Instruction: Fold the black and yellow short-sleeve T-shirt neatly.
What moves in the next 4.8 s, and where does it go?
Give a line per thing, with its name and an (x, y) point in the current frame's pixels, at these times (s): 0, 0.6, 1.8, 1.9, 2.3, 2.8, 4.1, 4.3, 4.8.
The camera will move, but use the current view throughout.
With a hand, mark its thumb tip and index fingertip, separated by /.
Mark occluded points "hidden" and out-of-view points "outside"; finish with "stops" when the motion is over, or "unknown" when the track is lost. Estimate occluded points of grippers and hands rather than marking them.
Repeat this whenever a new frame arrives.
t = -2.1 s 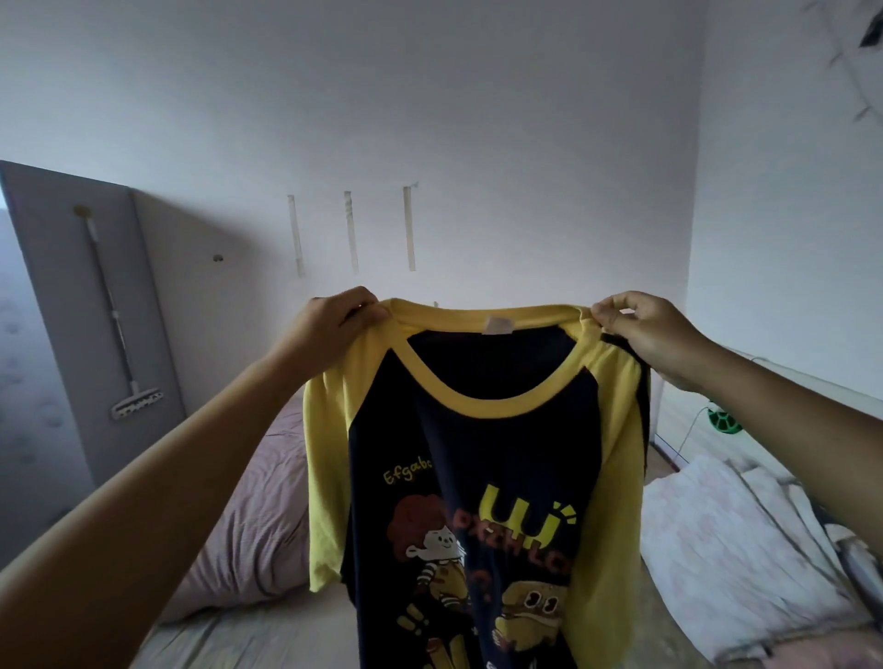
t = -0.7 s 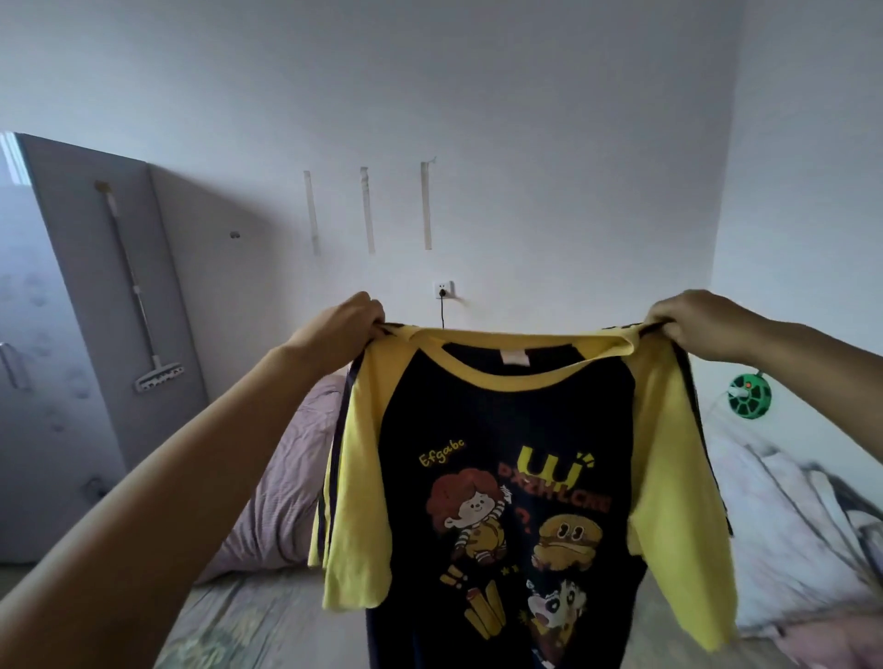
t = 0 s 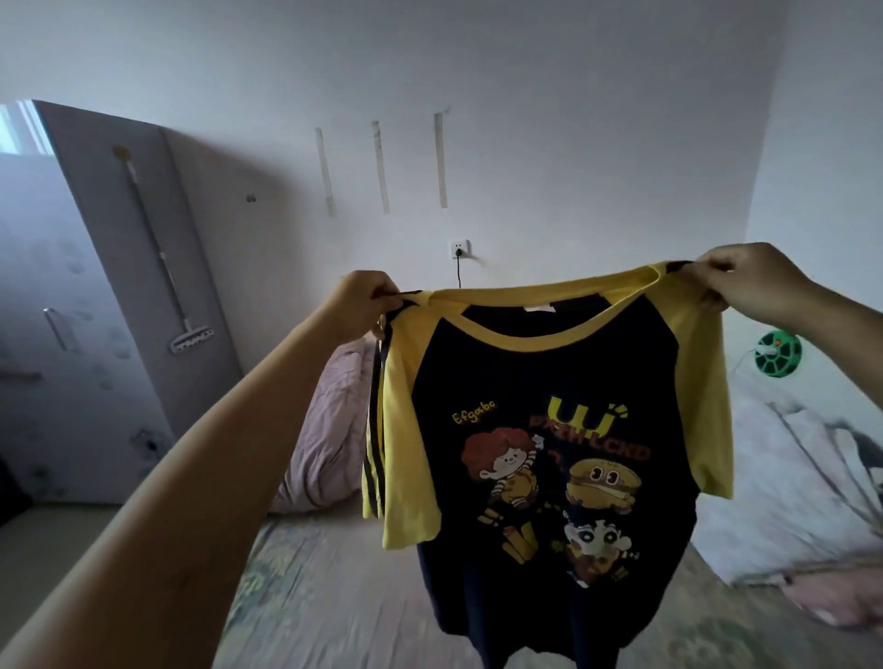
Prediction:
black and yellow T-shirt: (544, 503) (603, 586) outside outside outside outside outside outside outside
left hand: (394, 300)/(395, 304) (405, 315)/(408, 326) (450, 521)/(443, 532) (458, 537)/(456, 546) (461, 538)/(457, 544) (474, 538)/(464, 521) outside outside outside
right hand: (679, 266)/(680, 287) (770, 313)/(787, 342) (662, 518)/(693, 548) (634, 538)/(651, 556) (604, 552)/(606, 549) (570, 552)/(573, 526) outside outside outside

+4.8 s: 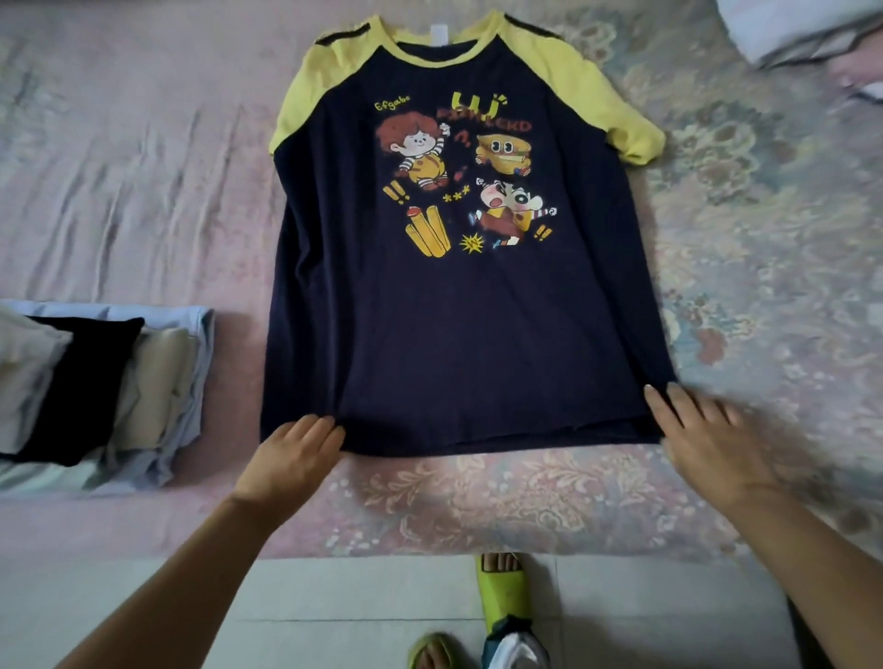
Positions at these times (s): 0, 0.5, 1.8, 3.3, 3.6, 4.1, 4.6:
black and yellow T-shirt: (462, 237) (471, 237) (478, 244) (467, 294) (468, 294) (468, 295) (455, 250)
left hand: (336, 446)/(341, 427) (319, 452)/(324, 434) (240, 510)/(269, 458) (228, 530)/(256, 484) (388, 404)/(384, 369) (410, 293)/(388, 262) (406, 285)/(389, 243)
right hand: (683, 430)/(665, 392) (720, 456)/(716, 412) (750, 439)/(730, 415) (800, 521)/(788, 503) (600, 398)/(591, 358) (446, 293)/(444, 257) (355, 141)/(336, 101)

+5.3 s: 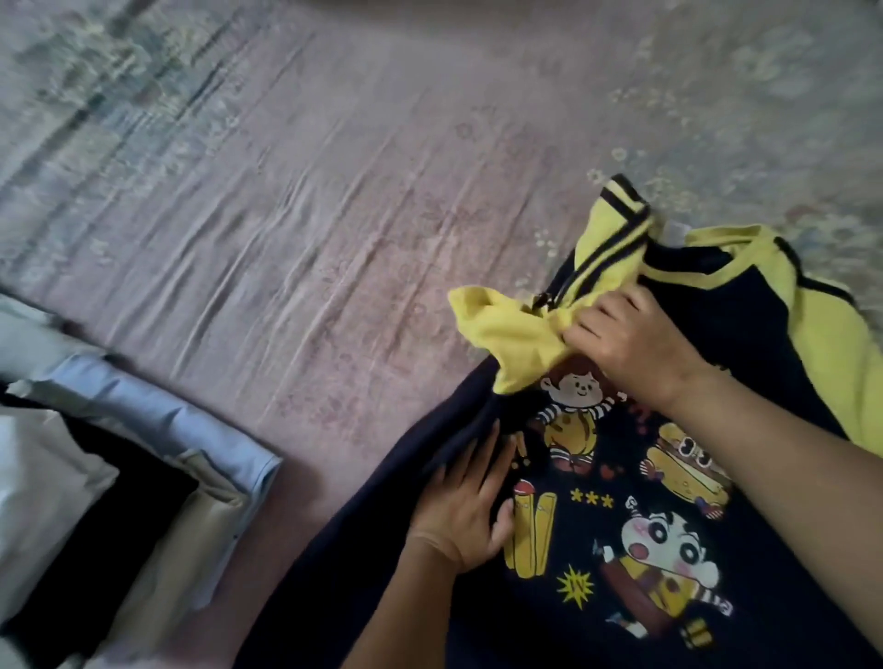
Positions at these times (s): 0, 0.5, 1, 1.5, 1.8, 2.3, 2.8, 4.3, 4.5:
black and yellow T-shirt: (586, 524) (606, 553) (610, 535) (557, 394) (555, 378) (561, 379) (544, 396) (584, 486) (589, 463)
left hand: (512, 502)/(506, 448) (579, 442)/(517, 408) (502, 322)/(508, 328) (337, 126)/(333, 150) (334, 189)/(328, 211) (328, 145)/(321, 141) (313, 208)/(308, 225) (694, 390)/(706, 347) (844, 386)/(856, 352)
right hand: (610, 336)/(593, 341) (608, 331)/(587, 282) (584, 280)/(579, 268) (450, 126)/(454, 131) (485, 195)/(493, 178) (562, 176)/(576, 177) (396, 342)/(426, 314) (787, 412)/(810, 385) outside

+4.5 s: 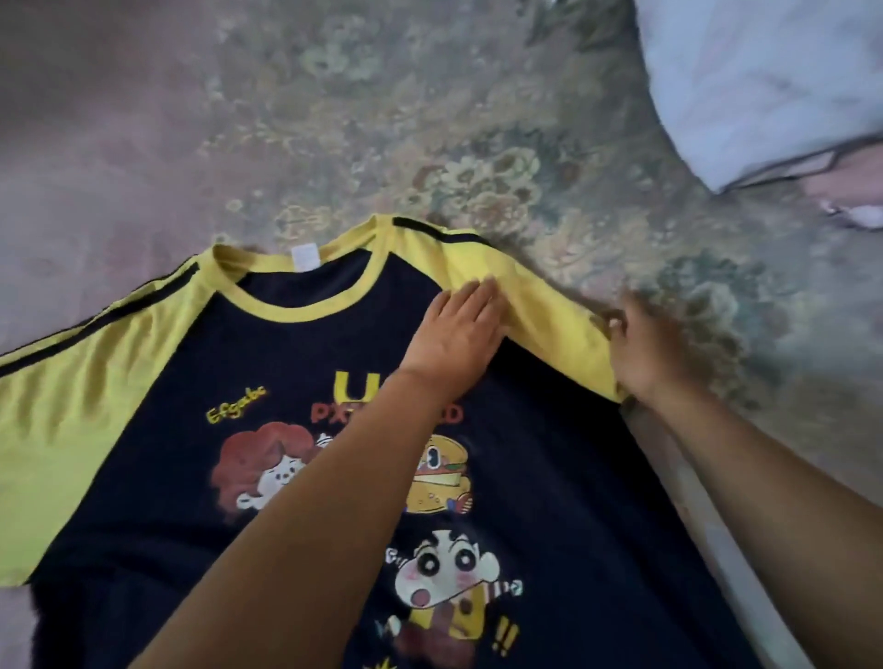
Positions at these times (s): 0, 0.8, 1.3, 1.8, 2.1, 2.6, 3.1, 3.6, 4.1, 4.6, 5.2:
black and yellow T-shirt: (359, 524) (390, 525) (381, 491) (393, 467) (397, 456) (417, 452) (406, 496) (372, 599) (390, 633) (396, 659) (398, 665)
left hand: (499, 322)/(500, 284) (472, 368)/(489, 339) (439, 271)/(447, 238) (424, 223)/(411, 214) (428, 214)/(414, 200) (474, 215)/(465, 177) (592, 371)/(593, 316) outside outside outside outside
right hand: (611, 318)/(616, 304) (562, 386)/(567, 373) (723, 163)/(705, 202) (646, 239)/(659, 235) (666, 218)/(688, 215) (677, 268)/(681, 280) (616, 394)/(631, 345) (710, 620)/(725, 575) outside outside outside

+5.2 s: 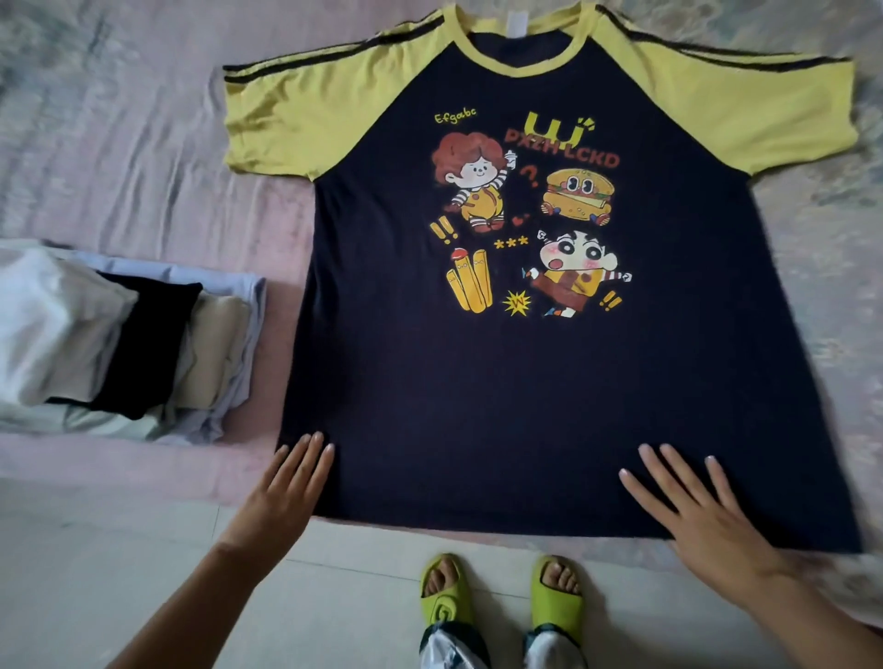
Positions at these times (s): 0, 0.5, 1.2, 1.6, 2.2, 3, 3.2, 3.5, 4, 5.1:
black and yellow T-shirt: (527, 287) (517, 288) (518, 250) (525, 232) (510, 224) (510, 228) (512, 252) (512, 269) (518, 273) (523, 273)
left hand: (309, 476)/(330, 437) (520, 301)/(523, 264) (654, 198)/(641, 161) (549, 82)/(585, 101) (527, 91)/(526, 91) (511, 90)/(498, 121) (482, 88)/(472, 105) (520, 160)/(485, 160) (597, 261)/(590, 265) (555, 233)/(550, 259)
right hand: (699, 543)/(632, 463) (655, 287)/(669, 246) (798, 115)/(815, 114) (584, 114)/(580, 101) (629, 214)/(643, 194) (616, 261)/(631, 257) (643, 366)/(664, 350) (699, 415)/(712, 435) (613, 539)/(639, 496) (636, 378)/(648, 348)

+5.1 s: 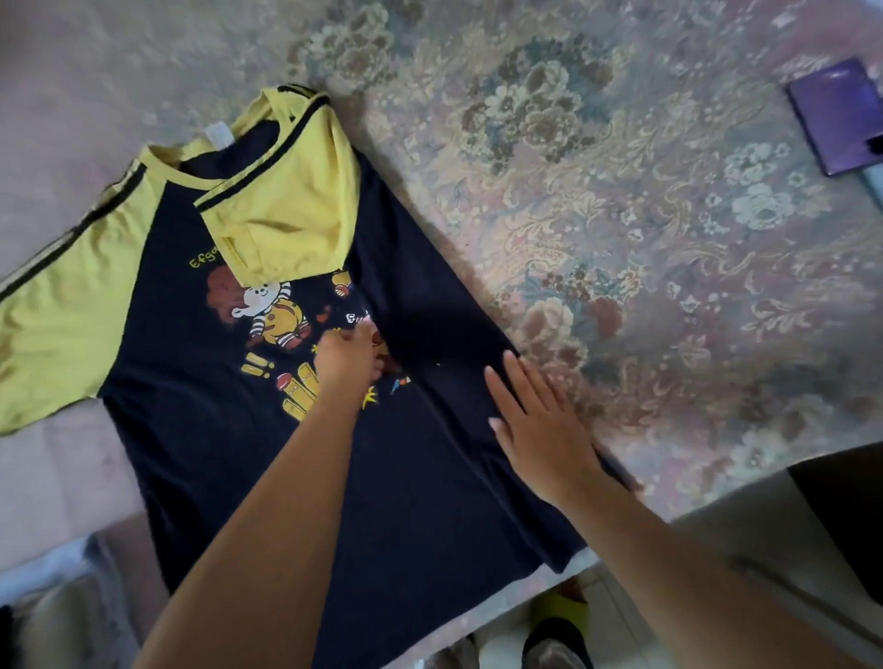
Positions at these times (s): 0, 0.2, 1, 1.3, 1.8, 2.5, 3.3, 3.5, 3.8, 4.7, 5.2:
black and yellow T-shirt: (345, 372) (343, 375) (314, 335) (301, 308) (300, 291) (313, 336) (312, 356) (316, 362) (305, 350) (280, 324) (258, 321)
left hand: (354, 315)/(367, 337) (272, 270)/(270, 296) (184, 202)/(167, 216) (295, 102)/(291, 120) (302, 97)/(304, 107) (226, 201)/(222, 239) (244, 228)/(250, 244) (244, 246)/(238, 256) (120, 309)/(94, 311) outside/(6, 411) outside
right hand: (491, 409)/(491, 369) (412, 351)/(415, 314) (374, 288)/(379, 259) (388, 271)/(401, 248) (393, 269)/(402, 240) (386, 264)/(402, 237) (388, 372)/(405, 335) (390, 372)/(408, 333) (360, 348)/(376, 313) (183, 221)/(200, 212) (198, 248)/(211, 210)

